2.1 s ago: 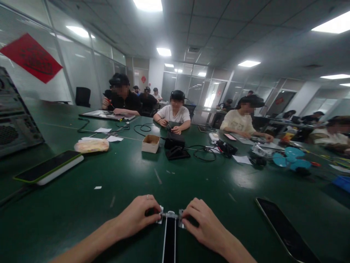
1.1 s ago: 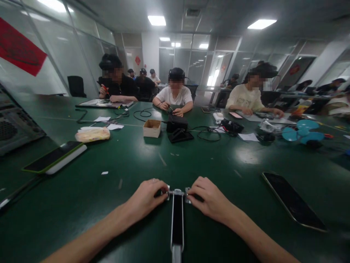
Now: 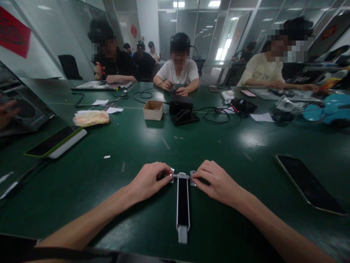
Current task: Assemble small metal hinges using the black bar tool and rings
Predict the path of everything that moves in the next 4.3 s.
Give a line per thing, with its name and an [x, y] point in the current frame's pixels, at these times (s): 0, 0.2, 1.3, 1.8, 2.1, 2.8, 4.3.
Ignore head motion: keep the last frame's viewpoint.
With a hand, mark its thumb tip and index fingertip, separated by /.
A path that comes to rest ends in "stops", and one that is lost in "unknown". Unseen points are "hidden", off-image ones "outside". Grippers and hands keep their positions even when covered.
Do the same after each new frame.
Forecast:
right hand: [195, 179]/[192, 179] [195, 179]/[192, 179] [195, 179]/[192, 179] [203, 169]/[202, 167] [223, 152]/[222, 149] [200, 178]/[197, 175] [194, 179]/[189, 176]

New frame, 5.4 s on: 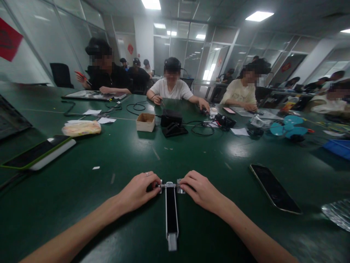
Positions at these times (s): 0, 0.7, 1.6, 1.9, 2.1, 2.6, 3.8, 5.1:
black bar tool with silver frame: [171, 213] [171, 214] [169, 212] [166, 208] [166, 205] [205, 169] [225, 145] [225, 145]
small metal hinge plate: [160, 186] [160, 187] [157, 188] [156, 188] [156, 188] [192, 159] [220, 143] [220, 142]
left hand: [159, 189]/[160, 188] [159, 190]/[159, 187] [151, 174]/[151, 177] [149, 174]/[150, 176] [149, 172]/[149, 175] [150, 173]/[150, 176] stops
right hand: [183, 188]/[178, 186] [185, 187]/[180, 185] [165, 213]/[170, 199] [162, 213]/[166, 188] [164, 211]/[165, 189] [204, 170]/[206, 168] [227, 147]/[220, 141] [227, 148]/[221, 139]

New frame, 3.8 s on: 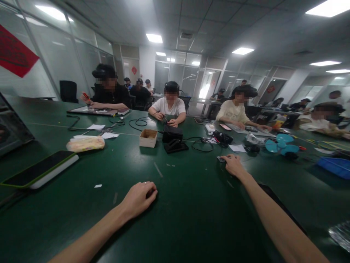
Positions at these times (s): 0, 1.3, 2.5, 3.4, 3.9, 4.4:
black bar tool with silver frame: [226, 161] [226, 161] [236, 167] [236, 168] [234, 167] [233, 166]
right hand: [228, 163]/[221, 157] [229, 165]/[222, 156] [229, 160]/[236, 158] [229, 161]/[239, 160] unknown

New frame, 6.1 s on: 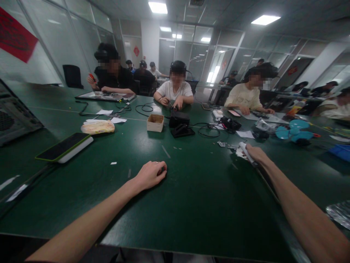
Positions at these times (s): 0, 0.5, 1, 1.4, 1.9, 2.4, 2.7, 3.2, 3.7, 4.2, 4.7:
black bar tool with silver frame: hidden hidden [243, 154] [185, 191] [173, 195] stops
left hand: [165, 172]/[165, 172] [164, 172]/[165, 172] [165, 172]/[165, 171] [171, 177]/[170, 174] [168, 175]/[169, 176] [166, 176]/[167, 177] stops

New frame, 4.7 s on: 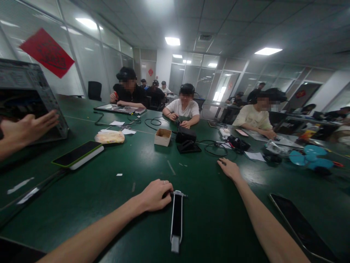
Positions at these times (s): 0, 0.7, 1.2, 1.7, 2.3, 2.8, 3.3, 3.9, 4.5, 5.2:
left hand: [169, 194]/[172, 196] [169, 195]/[172, 196] [169, 195]/[172, 196] [169, 194]/[171, 195] [170, 195]/[172, 196] [170, 195]/[172, 196] [171, 193]/[172, 190] [176, 192]/[176, 190] [167, 193]/[168, 192] [170, 193]/[171, 193]
right hand: [219, 162]/[220, 159] [208, 193]/[205, 181] [212, 166]/[211, 161] [222, 177]/[214, 172] [238, 180]/[235, 180] [238, 184]/[238, 182] [226, 181]/[224, 179] [176, 189]/[182, 190] [190, 196]/[187, 194] [189, 196]/[185, 198]

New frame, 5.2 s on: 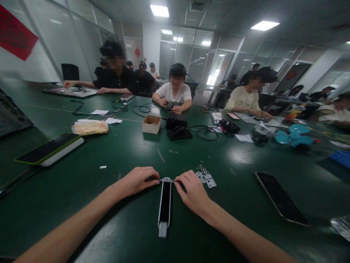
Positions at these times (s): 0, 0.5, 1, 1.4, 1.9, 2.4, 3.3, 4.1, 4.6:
right hand: [177, 183]/[174, 184] [177, 182]/[174, 183] [176, 183]/[173, 183] [204, 162]/[201, 160] [205, 161]/[203, 162] [205, 161]/[204, 160] [181, 178]/[176, 180] [178, 180]/[173, 182] [177, 183]/[174, 182]

